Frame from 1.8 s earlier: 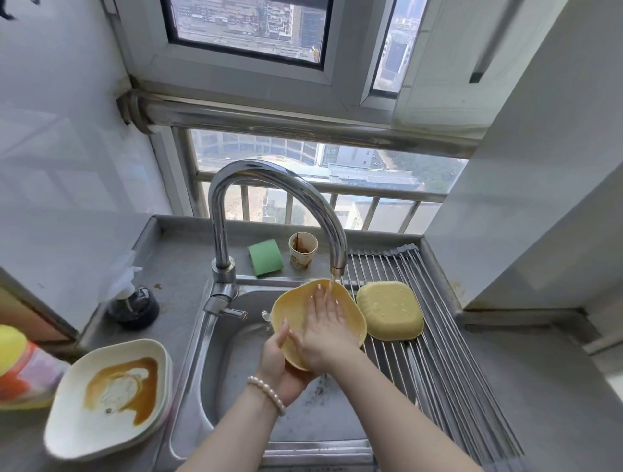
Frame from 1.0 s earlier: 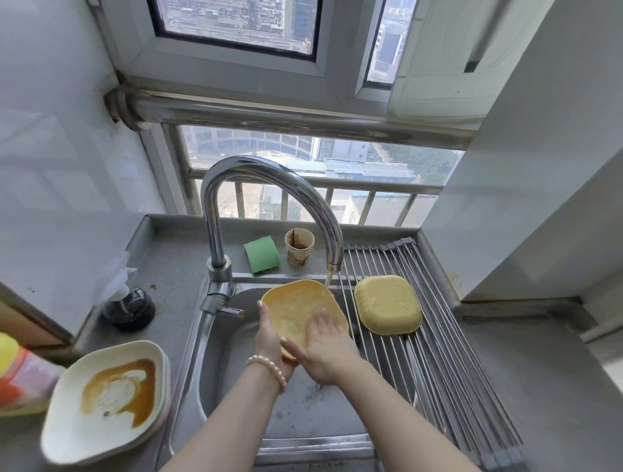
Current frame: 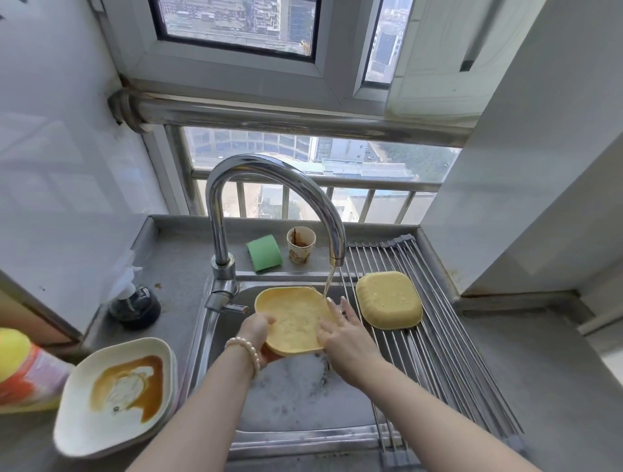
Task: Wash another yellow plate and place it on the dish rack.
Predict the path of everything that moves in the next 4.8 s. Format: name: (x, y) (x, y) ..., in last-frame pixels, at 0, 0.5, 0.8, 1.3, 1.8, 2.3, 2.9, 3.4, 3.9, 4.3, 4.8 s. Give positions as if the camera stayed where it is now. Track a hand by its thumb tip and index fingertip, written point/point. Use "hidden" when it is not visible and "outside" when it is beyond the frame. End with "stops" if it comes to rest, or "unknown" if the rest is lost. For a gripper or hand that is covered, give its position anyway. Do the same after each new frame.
yellow square plate: (295, 319) (314, 309) (317, 308) (316, 319) (337, 327) (329, 328) (325, 298) (320, 312) (314, 299) (322, 312) (306, 319)
left hand: (276, 321)/(284, 326) (309, 269)/(288, 280) (312, 280)/(284, 294) (278, 274)/(288, 291) (323, 273)/(320, 287) (334, 276)/(331, 279) (282, 277)/(286, 296) (281, 291)/(288, 310) (277, 302)/(282, 307) (335, 287)/(295, 267) (275, 284)/(275, 295)
right hand: (339, 340)/(321, 322) (333, 346)/(330, 328) (339, 280)/(338, 293) (324, 263)/(326, 284) (365, 278)/(357, 288) (349, 278)/(339, 283) (288, 290)/(287, 277) (325, 266)/(343, 279) (329, 267)/(356, 263) (340, 266)/(339, 285) (314, 270)/(331, 287)

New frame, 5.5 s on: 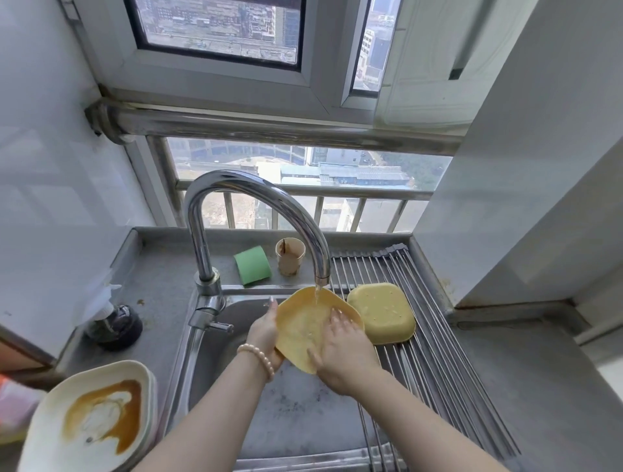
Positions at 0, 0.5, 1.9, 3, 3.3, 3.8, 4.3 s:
yellow square plate: (313, 326) (319, 316) (282, 297) (289, 316) (294, 318) (300, 320) (312, 311)
left hand: (273, 299)/(294, 316) (270, 299)/(304, 292) (295, 316)/(298, 306) (275, 314)/(291, 323) (278, 320)/(263, 298) (272, 318)/(283, 309) (293, 319)/(280, 276)
right hand: (309, 337)/(327, 313) (270, 322)/(287, 286) (274, 351)/(275, 352) (323, 359)/(317, 344) (307, 352)/(304, 352) (321, 308)/(312, 293) (342, 320)/(336, 312)

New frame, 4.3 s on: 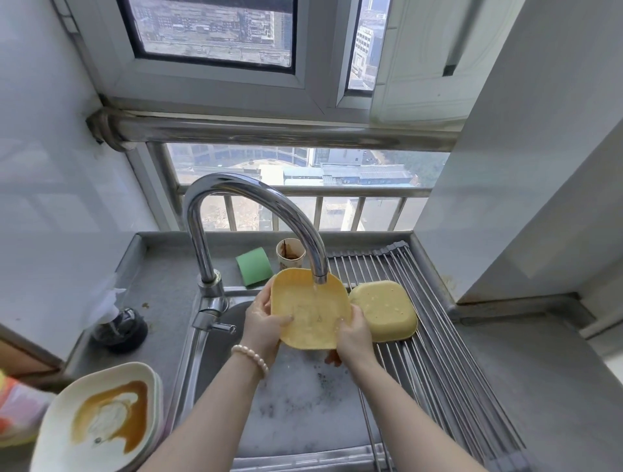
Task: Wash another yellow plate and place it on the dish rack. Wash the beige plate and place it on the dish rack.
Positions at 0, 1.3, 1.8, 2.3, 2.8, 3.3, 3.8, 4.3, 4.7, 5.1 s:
yellow square plate: (311, 309) (307, 336) (309, 349) (374, 322) (388, 304) (378, 309) (383, 309) stops
beige square plate: (95, 421) (95, 421) (95, 421) (95, 421) (95, 421) (95, 421) (95, 421) (104, 427) (181, 390) (247, 370)
chrome faucet lever: (221, 326) (221, 326) (218, 328) (227, 313) stops
left hand: (293, 318)/(279, 276) (277, 295)/(278, 319) (236, 329)/(240, 350) (265, 325)/(258, 330) (291, 345)/(291, 341) (269, 351)/(276, 350) (204, 362)/(213, 352) (108, 380)/(122, 370) (152, 352)/(151, 353) (207, 341)/(218, 360)
right hand: (342, 318)/(336, 310) (296, 308)/(324, 283) (328, 312)/(322, 328) (383, 289)/(399, 295) (386, 286)/(408, 276) (379, 293)/(378, 274) (254, 358)/(261, 365) (149, 401)/(161, 414) (221, 358)/(233, 378) (256, 403)/(278, 390)

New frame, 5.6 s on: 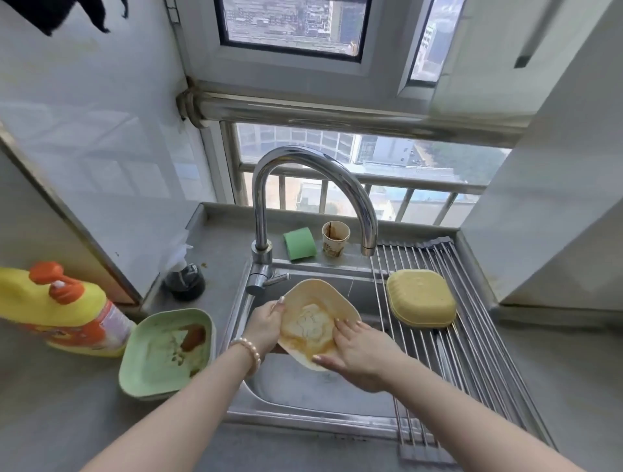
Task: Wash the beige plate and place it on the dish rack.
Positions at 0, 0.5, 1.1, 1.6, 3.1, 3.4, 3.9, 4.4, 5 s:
beige square plate: (316, 324) (328, 309) (331, 305) (335, 304) (334, 299) (323, 303) (321, 301) (316, 296) (334, 313)
left hand: (282, 296)/(292, 312) (285, 292)/(297, 306) (290, 291)/(307, 303) (287, 286)/(303, 293) (311, 308)/(296, 290) (282, 297)/(290, 282) (314, 307)/(306, 294) (299, 301)/(316, 294) (295, 291)/(330, 308)
right hand: (312, 357)/(329, 316) (280, 360)/(292, 321) (300, 322)/(332, 288) (280, 353)/(282, 318) (367, 366)/(357, 356) (313, 353)/(306, 350) (350, 358)/(336, 353) (335, 347)/(324, 350) (287, 336)/(295, 302)

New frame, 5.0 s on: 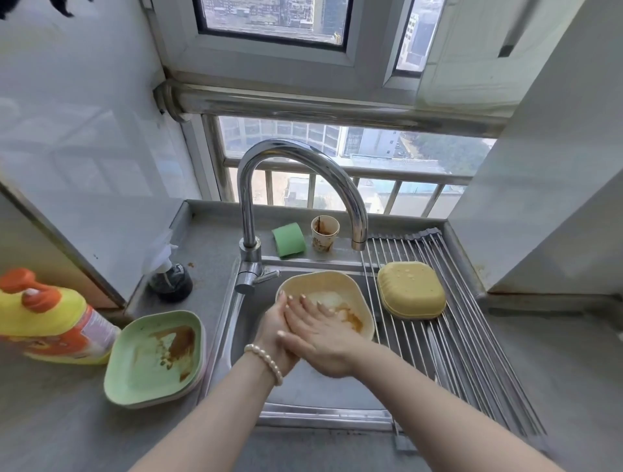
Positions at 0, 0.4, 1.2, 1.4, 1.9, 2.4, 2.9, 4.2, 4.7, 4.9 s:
beige square plate: (326, 309) (307, 314) (310, 298) (307, 300) (311, 294) (334, 310) (321, 317) (300, 302) (314, 311) (307, 297)
left hand: (286, 289)/(322, 304) (278, 295)/(302, 308) (286, 302)/(303, 297) (292, 286)/(310, 288) (285, 286)/(307, 278) (306, 322)/(308, 282) (311, 292)/(313, 296) (260, 285)/(280, 291) (274, 269)/(282, 285) (266, 269)/(280, 287)
right hand: (279, 335)/(286, 299) (301, 373)/(310, 310) (333, 353)/(311, 345) (354, 333)/(337, 320) (353, 368)/(336, 358) (308, 350)/(297, 296) (339, 325)/(342, 316) (308, 311)/(305, 285) (309, 254)/(326, 272) (349, 263)/(334, 282)

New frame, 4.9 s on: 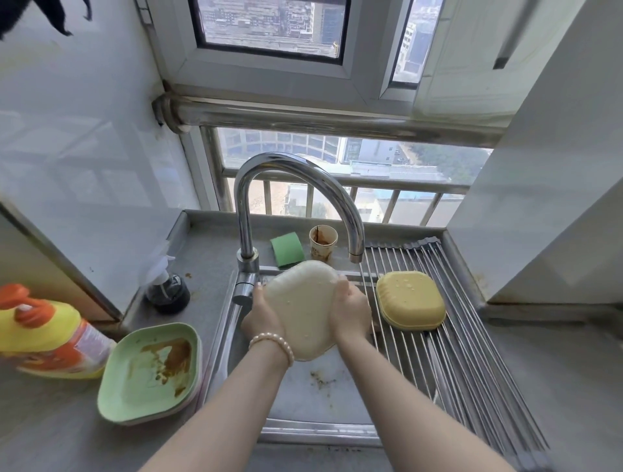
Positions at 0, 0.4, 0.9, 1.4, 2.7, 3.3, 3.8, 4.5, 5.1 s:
beige square plate: (305, 309) (317, 308) (302, 295) (317, 309) (318, 325) (316, 315) (316, 332) (304, 349) (324, 321)
left hand: (263, 281)/(277, 299) (293, 276)/(288, 298) (270, 291)/(285, 296) (288, 278)/(294, 296) (291, 325)/(306, 321) (287, 302)/(312, 316) (296, 344)/(303, 345) (275, 359)/(291, 346) (298, 321)/(310, 327)
right hand: (346, 275)/(332, 294) (348, 280)/(341, 301) (320, 281)/(340, 279) (333, 270)/(328, 286) (326, 345)/(338, 363) (277, 374)/(272, 335) (281, 350)/(291, 319) (282, 297)/(278, 284) (305, 352)/(315, 338)

